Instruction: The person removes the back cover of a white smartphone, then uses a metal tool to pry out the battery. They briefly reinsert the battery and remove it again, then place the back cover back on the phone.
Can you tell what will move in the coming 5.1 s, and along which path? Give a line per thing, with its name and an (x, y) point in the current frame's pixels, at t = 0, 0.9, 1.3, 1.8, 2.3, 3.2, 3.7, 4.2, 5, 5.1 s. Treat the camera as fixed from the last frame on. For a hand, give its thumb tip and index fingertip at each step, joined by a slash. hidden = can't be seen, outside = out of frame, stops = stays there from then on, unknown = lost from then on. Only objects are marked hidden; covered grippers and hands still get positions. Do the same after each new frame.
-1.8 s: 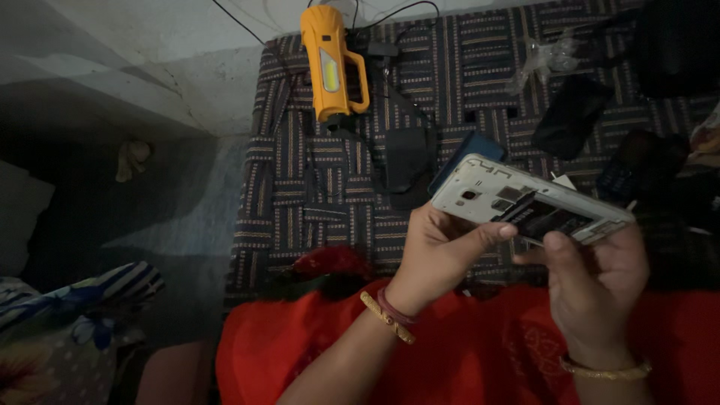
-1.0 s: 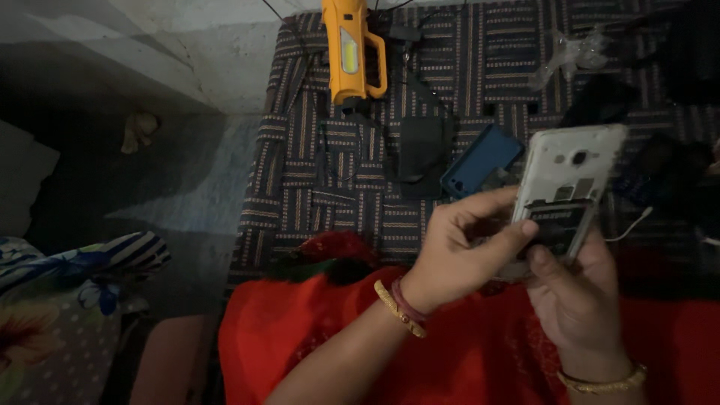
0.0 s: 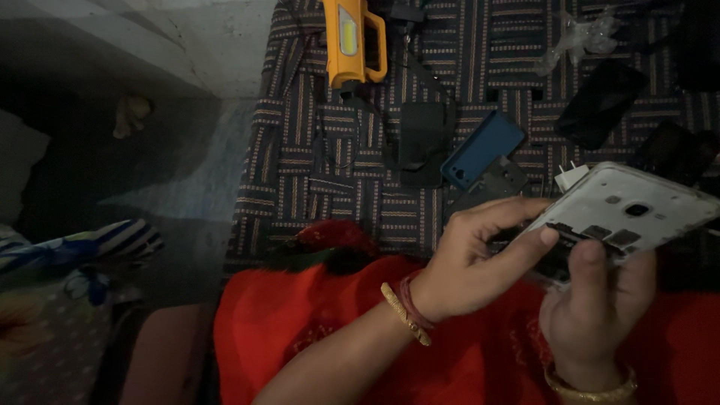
white smartphone: (613, 225) (587, 217) (564, 215) (568, 200) (550, 194) (537, 199) (504, 195) (501, 188) (551, 205) (553, 208)
left hand: (548, 235)/(559, 217) (531, 219)/(548, 196) (518, 213)/(526, 208) (522, 207)/(521, 201) (537, 214)/(525, 196) (555, 213)/(549, 202) (524, 203)/(520, 188) (526, 196)/(511, 178) (565, 212)/(554, 174) (566, 217)/(553, 176)
right hand: (592, 244)/(589, 219) (568, 232)/(573, 215) (549, 227)/(559, 210) (550, 209)/(559, 195) (572, 206)/(563, 183) (549, 205)/(544, 185) (532, 210)/(527, 194) (535, 203)/(536, 183) (585, 222)/(592, 189) (587, 228)/(591, 195)

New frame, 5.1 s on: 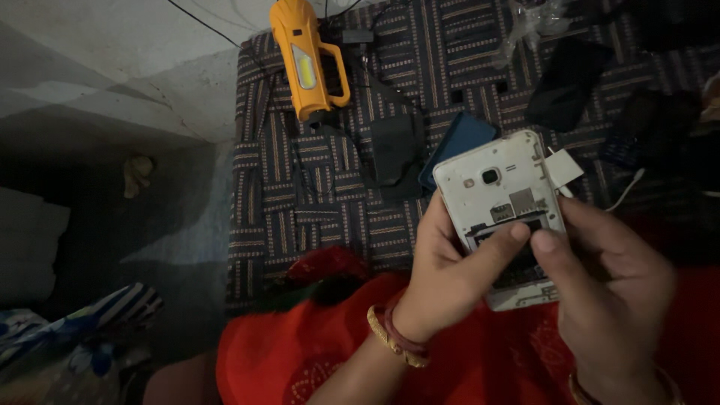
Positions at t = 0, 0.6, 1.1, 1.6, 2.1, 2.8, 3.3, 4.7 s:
white smartphone: (506, 219) (502, 214) (504, 215) (498, 217) (464, 200) (429, 218) (451, 226) (465, 237)
metal tweezers: hidden hidden hidden hidden hidden hidden (563, 206) (593, 203)
left hand: (515, 229)/(500, 188) (518, 235)/(501, 195) (521, 242)/(510, 216) (517, 240)/(503, 208) (460, 190)/(441, 167) (416, 209)/(401, 179) (449, 226)/(440, 193) (492, 240)/(481, 207)
right hand: (544, 234)/(544, 198) (544, 235)/(542, 209) (549, 234)/(539, 214) (543, 233)/(535, 213) (569, 193)/(563, 178) (585, 162)/(561, 166) (551, 200)/(543, 200) (547, 205)/(544, 205)

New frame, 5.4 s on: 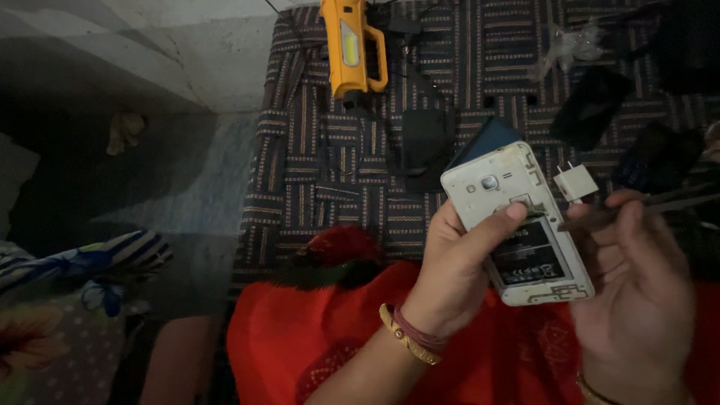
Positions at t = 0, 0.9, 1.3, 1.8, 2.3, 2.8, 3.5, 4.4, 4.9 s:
white smartphone: (518, 223) (402, 184) (398, 170) (415, 183) (473, 210) (487, 238) (487, 221) (488, 226) (494, 226)
dark gray phone back cover: (485, 193) (485, 193) (485, 193) (495, 202) (625, 175) (513, 243) (546, 210) (487, 218) (494, 217)
metal tweezers: (641, 207) (566, 197) (561, 197) (554, 198) (547, 200) stops
left hand: (513, 208)/(520, 188) (364, 159)/(378, 151) (327, 169)/(366, 126) (326, 164)/(383, 117) (408, 152)/(495, 144) (457, 171)/(520, 180) (417, 165)/(503, 154) (422, 172)/(510, 162) (501, 201)/(525, 180)
right hand: (643, 210)/(615, 215) (555, 210)/(555, 216) (506, 216)/(513, 178) (514, 218)/(499, 197) (639, 227)/(644, 202) (529, 284)/(561, 257) (523, 292)/(565, 232) (472, 307)/(493, 245) (473, 299)/(502, 246)

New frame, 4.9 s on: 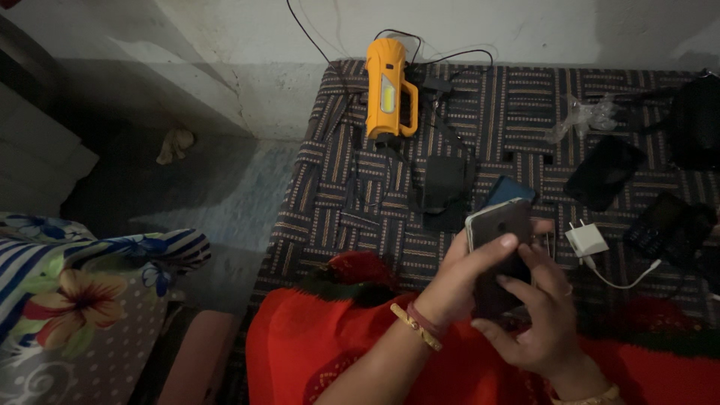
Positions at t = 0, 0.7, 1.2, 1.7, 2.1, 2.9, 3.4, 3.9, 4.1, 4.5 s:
white smartphone: (498, 256) (497, 257) (495, 256) (503, 259) (497, 261) (528, 246) (529, 249) (526, 251) (533, 251) (542, 252)
dark gray phone back cover: (502, 258) (499, 258) (497, 257) (505, 260) (499, 262) (529, 249) (530, 252) (527, 254) (534, 254) (543, 256)
left hand: (505, 233)/(529, 218) (508, 236)/(525, 211) (506, 232)/(523, 209) (502, 229)/(528, 210) (497, 229)/(522, 205) (493, 223)/(517, 209) (495, 226)/(517, 212) (493, 225)/(514, 216) (501, 228)/(522, 211) (522, 242)/(536, 227)
right hand: (474, 323)/(504, 275) (473, 318)/(504, 278) (473, 319)/(498, 278) (499, 310)/(530, 267) (524, 272)/(500, 260) (543, 270)/(531, 252) (544, 273)/(530, 252) (541, 278)/(529, 262) (543, 274)/(534, 259) (544, 272)/(538, 246)

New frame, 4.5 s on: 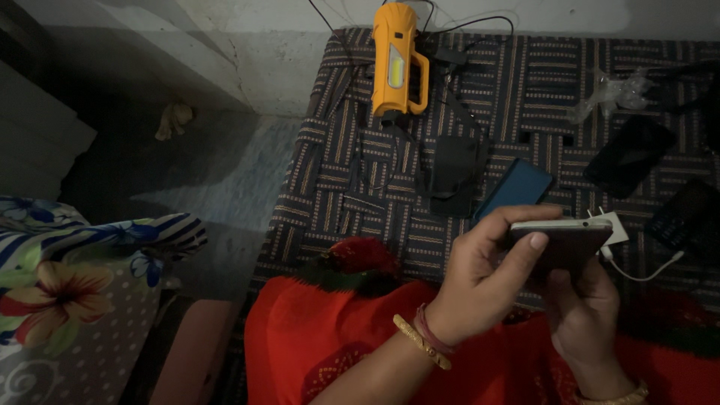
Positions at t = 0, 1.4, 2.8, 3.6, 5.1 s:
white smartphone: (558, 245) (544, 251) (577, 257) (554, 267) (565, 262)
dark gray phone back cover: (559, 250) (547, 255) (576, 260) (552, 270) (562, 265)
left hand: (538, 238)/(553, 220) (543, 245)/(547, 233) (544, 244)/(545, 238) (503, 221)/(506, 215) (516, 229)/(515, 223)
right hand: (558, 265)/(552, 237) (556, 267)/(553, 246) (581, 263)/(592, 254) (561, 281)/(575, 262) (568, 268)/(581, 249)

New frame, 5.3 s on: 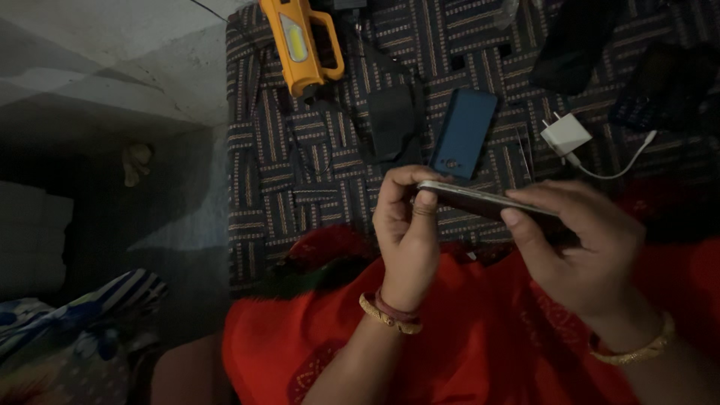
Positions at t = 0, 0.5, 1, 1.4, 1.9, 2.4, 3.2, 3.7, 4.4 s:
white smartphone: (496, 207) (502, 204) (497, 203) (497, 197) (502, 199) (479, 197) (501, 186) (453, 181) (429, 189)
dark gray phone back cover: (494, 210) (499, 207) (496, 208) (497, 201) (502, 202) (479, 196) (501, 184) (457, 179) (434, 188)
left hand: (431, 189)/(433, 179) (449, 187)/(444, 176) (472, 195)/(462, 185) (445, 187)/(438, 179) (456, 183)/(448, 174) (458, 184)/(442, 168) (429, 169)/(442, 152) (427, 179)/(441, 150) (405, 171)/(425, 153)
right hand: (508, 210)/(517, 191) (517, 204)/(525, 190) (511, 204)/(519, 185) (527, 204)/(536, 186) (540, 192)/(539, 197) (534, 178)/(509, 163) (522, 220)/(520, 172) (486, 236)/(471, 176) (458, 229)/(461, 182)

